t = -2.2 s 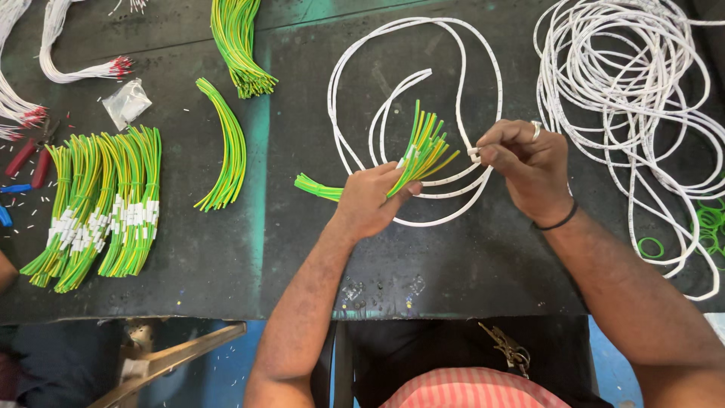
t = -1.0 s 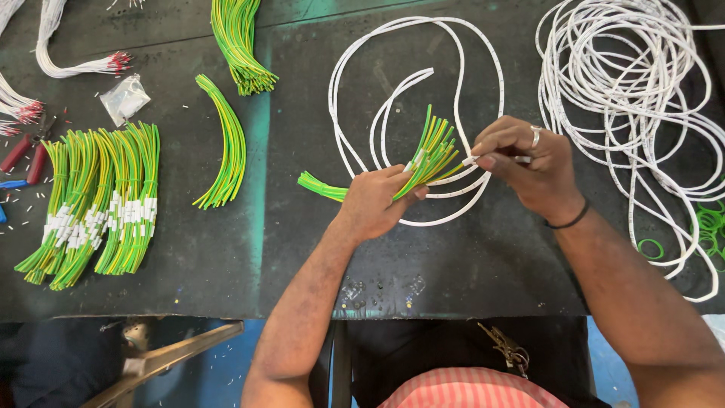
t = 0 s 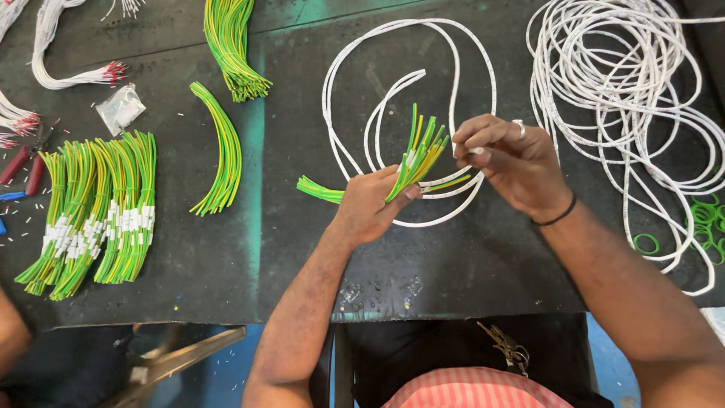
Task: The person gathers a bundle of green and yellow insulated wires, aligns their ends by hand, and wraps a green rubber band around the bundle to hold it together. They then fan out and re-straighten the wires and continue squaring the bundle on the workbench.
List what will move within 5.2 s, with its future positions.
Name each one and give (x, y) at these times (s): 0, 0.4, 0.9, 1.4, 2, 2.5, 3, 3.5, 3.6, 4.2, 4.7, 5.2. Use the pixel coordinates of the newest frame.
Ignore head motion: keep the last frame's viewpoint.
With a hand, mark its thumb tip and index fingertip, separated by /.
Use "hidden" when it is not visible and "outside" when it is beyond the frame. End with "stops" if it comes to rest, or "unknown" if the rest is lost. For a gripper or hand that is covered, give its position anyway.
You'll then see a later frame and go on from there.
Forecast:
left hand: (416, 193)/(414, 187) (417, 193)/(417, 185) (419, 196)/(416, 190) (417, 199)/(419, 196) (417, 193)/(418, 183) (419, 194)/(419, 183) (424, 202)/(422, 195) (426, 206)/(426, 197) (425, 203)/(425, 195) (425, 208)/(425, 191) (423, 201)/(425, 187) (424, 200)/(426, 189)
right hand: (477, 156)/(469, 147) (467, 151)/(468, 148) (456, 155)/(456, 150) (463, 159)/(459, 151) (495, 155)/(470, 143) (478, 149)/(474, 149) (458, 162)/(458, 154) (466, 165)/(462, 159) (465, 166)/(467, 159) (441, 205)/(436, 191) (477, 150)/(477, 134) (466, 157)/(464, 148)

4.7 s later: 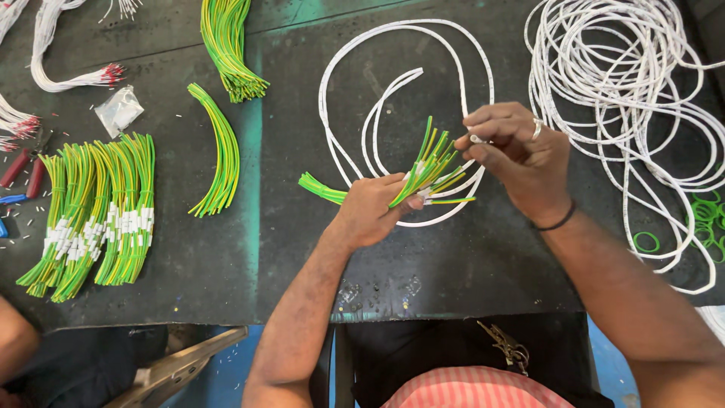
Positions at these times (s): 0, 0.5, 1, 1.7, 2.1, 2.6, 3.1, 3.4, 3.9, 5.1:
left hand: (422, 200)/(424, 186) (423, 200)/(425, 188) (423, 200)/(426, 189) (430, 205)/(423, 201) (428, 207)/(420, 201) (427, 204)/(424, 192) (428, 204)/(423, 194) (423, 196)/(424, 182) (419, 195)/(423, 174) (413, 188)/(419, 190)
right hand: (475, 148)/(476, 133) (465, 156)/(463, 147) (457, 163)/(455, 150) (472, 169)/(471, 160) (476, 179)/(465, 171) (460, 185)/(448, 181) (465, 173)/(452, 170) (450, 173)/(451, 176) (430, 180)/(424, 179) (450, 158)/(449, 152)

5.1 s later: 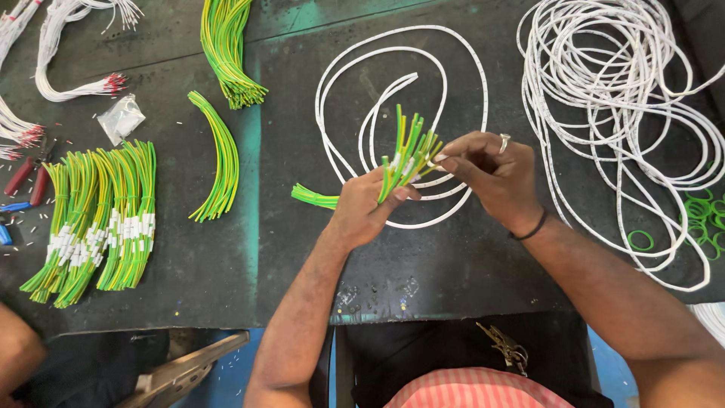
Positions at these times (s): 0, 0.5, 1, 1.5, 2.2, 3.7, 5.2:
bundle of green and yellow wires: (383, 186) (390, 187) (391, 188) (391, 187) (391, 187) (395, 189) (397, 195)
left hand: (409, 191)/(416, 193) (415, 199)/(419, 199) (414, 205)/(421, 197) (414, 199)/(417, 198) (416, 199)/(418, 200) (419, 200)/(420, 203) (426, 208)/(422, 206)
right hand: (445, 161)/(444, 155) (453, 162)/(452, 157) (432, 197)/(424, 188) (486, 143)/(476, 136) (454, 156)/(452, 147) (482, 137)/(473, 124) (457, 159)/(450, 151)

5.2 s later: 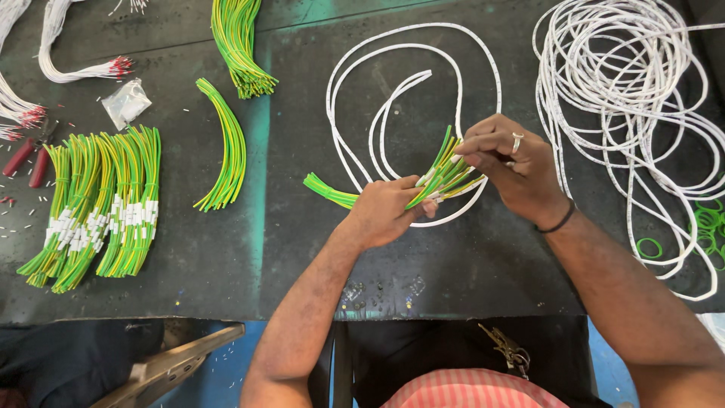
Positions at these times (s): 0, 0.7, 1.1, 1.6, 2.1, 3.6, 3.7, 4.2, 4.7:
right hand: (468, 159)/(462, 151) (467, 166)/(463, 163) (454, 200)/(445, 190) (500, 142)/(492, 130) (472, 157)/(475, 149) (505, 153)/(487, 134) (509, 156)/(491, 131) (476, 157)/(478, 152) (460, 178)/(455, 169)

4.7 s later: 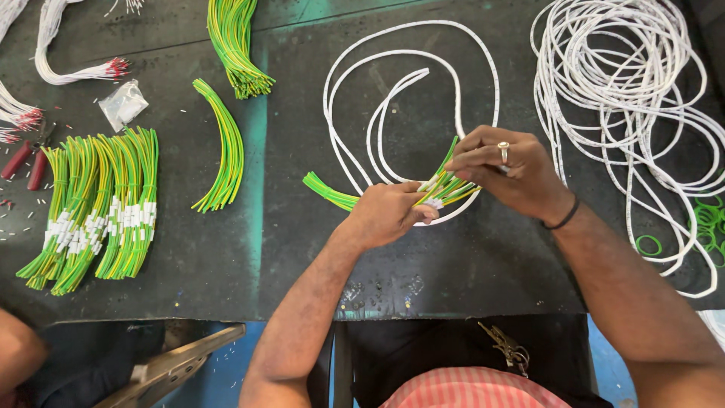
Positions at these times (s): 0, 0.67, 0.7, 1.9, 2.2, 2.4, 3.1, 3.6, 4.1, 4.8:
bundle of green and yellow wires: (406, 197) (409, 199) (407, 199) (406, 198) (406, 198) (405, 199) (399, 181) (429, 205) (441, 196) (442, 204)
left hand: (436, 214)/(432, 194) (437, 220)/(435, 196) (435, 220)/(434, 193) (438, 214)/(433, 193) (438, 219)/(434, 194) (437, 219)/(435, 199) (397, 204)/(411, 200) (432, 233)/(451, 206) (412, 254)/(417, 163) (442, 236)/(445, 232)
right hand: (458, 177)/(453, 167) (449, 201)/(444, 187) (447, 204)/(441, 188) (458, 170)/(457, 164) (451, 187)/(451, 175) (446, 201)/(443, 184) (450, 184)/(448, 167) (441, 250)/(388, 186) (432, 178)/(410, 180) (424, 217)/(414, 230)

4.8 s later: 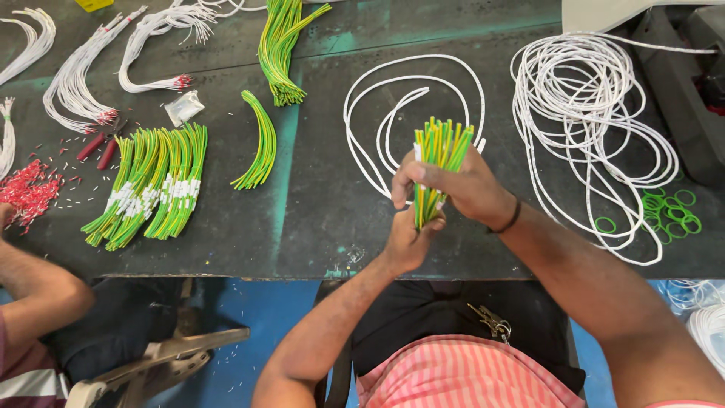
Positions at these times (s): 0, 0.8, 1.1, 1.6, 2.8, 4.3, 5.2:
bundle of green and yellow wires: (433, 181) (423, 194) (426, 191) (409, 188) (389, 178) (336, 201) (339, 164)
left hand: (435, 221)/(438, 218) (437, 222)/(441, 213) (433, 229)/(439, 211) (374, 182)/(386, 149) (390, 167)/(387, 145) (362, 199)/(377, 182) (368, 143)/(351, 138)
right hand: (414, 170)/(407, 188) (411, 200)/(400, 197) (415, 232)/(400, 210) (406, 251)/(387, 215) (395, 249)/(384, 234) (378, 273)/(368, 267) (385, 197)/(376, 194)

